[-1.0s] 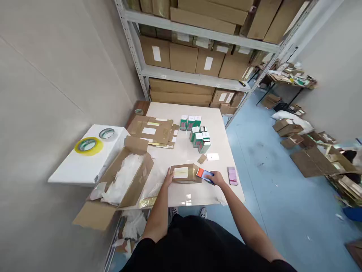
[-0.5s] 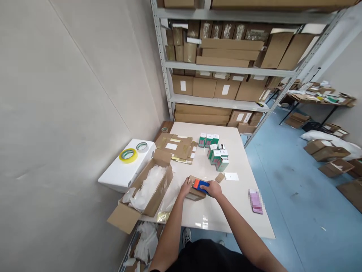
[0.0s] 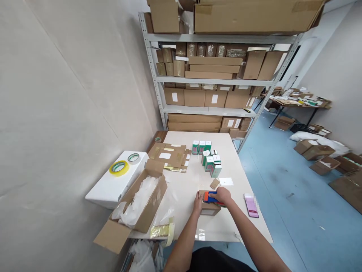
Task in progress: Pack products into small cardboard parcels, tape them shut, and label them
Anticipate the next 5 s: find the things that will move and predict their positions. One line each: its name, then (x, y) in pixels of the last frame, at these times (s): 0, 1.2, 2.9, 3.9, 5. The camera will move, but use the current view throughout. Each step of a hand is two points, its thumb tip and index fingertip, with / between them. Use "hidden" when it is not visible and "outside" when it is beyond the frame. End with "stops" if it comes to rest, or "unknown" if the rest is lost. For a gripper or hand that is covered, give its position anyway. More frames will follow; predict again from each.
small cardboard parcel: (209, 204) (211, 201) (214, 209) (213, 208) (196, 202)
orange and blue tape dispenser: (212, 197) hidden (222, 204) (245, 211) (202, 196)
left hand: (202, 193)/(199, 190) (202, 191)/(201, 191) (205, 199)/(200, 197) (204, 199)/(200, 196) (190, 191)/(190, 191)

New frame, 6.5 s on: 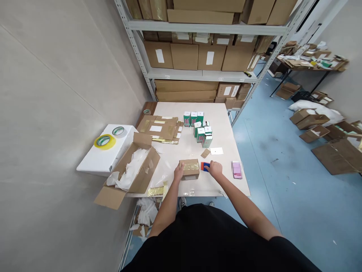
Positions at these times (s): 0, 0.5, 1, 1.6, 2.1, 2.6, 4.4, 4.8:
small cardboard parcel: (189, 169) (189, 169) (188, 169) (185, 159) (185, 156) (189, 155) stops
orange and blue tape dispenser: (207, 167) (218, 170) (220, 173) stops
left hand: (182, 164)/(182, 164) (182, 163)/(181, 164) (182, 164)/(181, 164) (182, 161)/(182, 162) (190, 162)/(190, 159) (194, 171)/(192, 163) (196, 167)/(191, 162) (196, 167)/(191, 162)
right hand: (207, 168)/(211, 167) (221, 176)/(220, 171) (202, 169)/(202, 166) (199, 164)/(200, 164) (200, 163)/(203, 157) (217, 155)/(220, 153) (220, 151)/(221, 153) (221, 153)/(221, 154)

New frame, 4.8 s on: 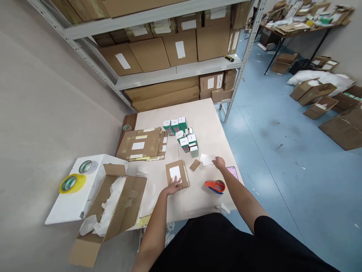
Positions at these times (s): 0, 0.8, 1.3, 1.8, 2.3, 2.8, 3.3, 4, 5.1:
white shipping label: (207, 159) (210, 164) (211, 166) (210, 162) (209, 165) (189, 159) (191, 158) (198, 170) (193, 175)
left hand: (184, 188)/(181, 179) (195, 168)/(195, 160) (208, 169)/(206, 168) (204, 167)/(202, 167) (202, 159)/(202, 155) (188, 164)/(188, 163) (190, 164)/(189, 163) (202, 176)/(205, 173) (196, 181)/(200, 178)
right hand: (213, 161)/(214, 163) (216, 168)/(220, 170) (221, 166)/(223, 169) unknown

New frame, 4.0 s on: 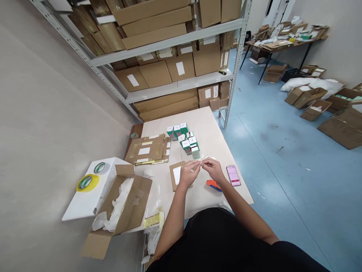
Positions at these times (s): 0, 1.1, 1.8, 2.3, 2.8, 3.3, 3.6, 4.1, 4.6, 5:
white shipping label: (197, 162) (193, 166) (195, 168) (196, 171) (204, 170) (194, 172) (176, 182) (83, 251) outside outside
translucent label backing paper: hidden hidden hidden hidden hidden hidden (181, 178) (123, 232) outside outside
left hand: (200, 165)/(203, 163) (195, 169)/(198, 167) (196, 173)/(200, 172) (200, 172)/(201, 171) (204, 172)/(205, 168) (191, 171)/(193, 175) (168, 183)/(173, 189) (72, 268)/(90, 257) outside outside
right hand: (201, 164)/(201, 165) (196, 168)/(196, 169) (197, 172)/(198, 173) (200, 173)/(202, 174) (205, 173)/(207, 174) (197, 171)/(198, 170) (182, 178)/(187, 180) (123, 223)/(133, 217) outside outside

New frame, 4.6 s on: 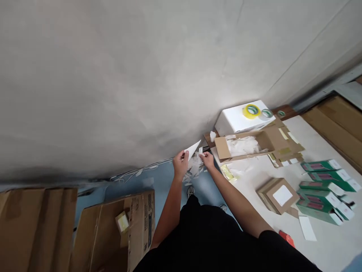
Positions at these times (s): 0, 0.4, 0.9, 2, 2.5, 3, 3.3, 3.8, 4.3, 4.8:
small cardboard parcel: (278, 196) (278, 196) (278, 196) (278, 196) (278, 196) (274, 189) (266, 186) (257, 176) (256, 174) (268, 168)
white shipping label: (192, 149) (178, 154) (224, 148) (292, 193) (280, 191) (279, 192) (272, 188) hidden hidden hidden
translucent label backing paper: (199, 154) (193, 158) hidden hidden hidden hidden hidden hidden hidden hidden
left hand: (187, 151)/(189, 153) (174, 155)/(177, 156) (224, 160)/(225, 153) (285, 193)/(283, 191) (275, 193)/(275, 192) (271, 196)/(277, 192) (266, 193)/(269, 186) (259, 178)/(256, 167) (261, 181)/(260, 167) (280, 182)/(276, 164)
right hand: (200, 154)/(202, 156) (196, 155)/(196, 157) (231, 156)/(225, 160) (289, 200)/(292, 201) (279, 200)/(284, 203) (277, 199)/(278, 203) (270, 199)/(270, 197) (259, 185)/(262, 186) (262, 184)/(266, 183) (286, 187)/(289, 182)

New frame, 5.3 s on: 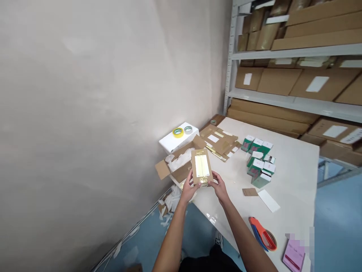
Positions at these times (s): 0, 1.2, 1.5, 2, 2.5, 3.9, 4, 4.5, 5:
small cardboard parcel: (201, 167) outside outside outside hidden hidden hidden hidden hidden
orange and blue tape dispenser: (263, 234) (263, 234) (263, 234) (263, 234) (263, 234) (263, 234) (255, 223) (255, 228) (256, 205)
left hand: (200, 183)/(192, 168) outside outside outside (157, 199)/(155, 191) (226, 171)/(229, 168) (229, 174)/(231, 171) (237, 189)/(238, 185) (243, 189)/(244, 186)
right hand: (208, 180)/(210, 171) outside outside outside (173, 196)/(173, 187) (250, 205)/(258, 204) (254, 215)/(261, 214) (254, 235)/(255, 229) (257, 211)/(259, 215)

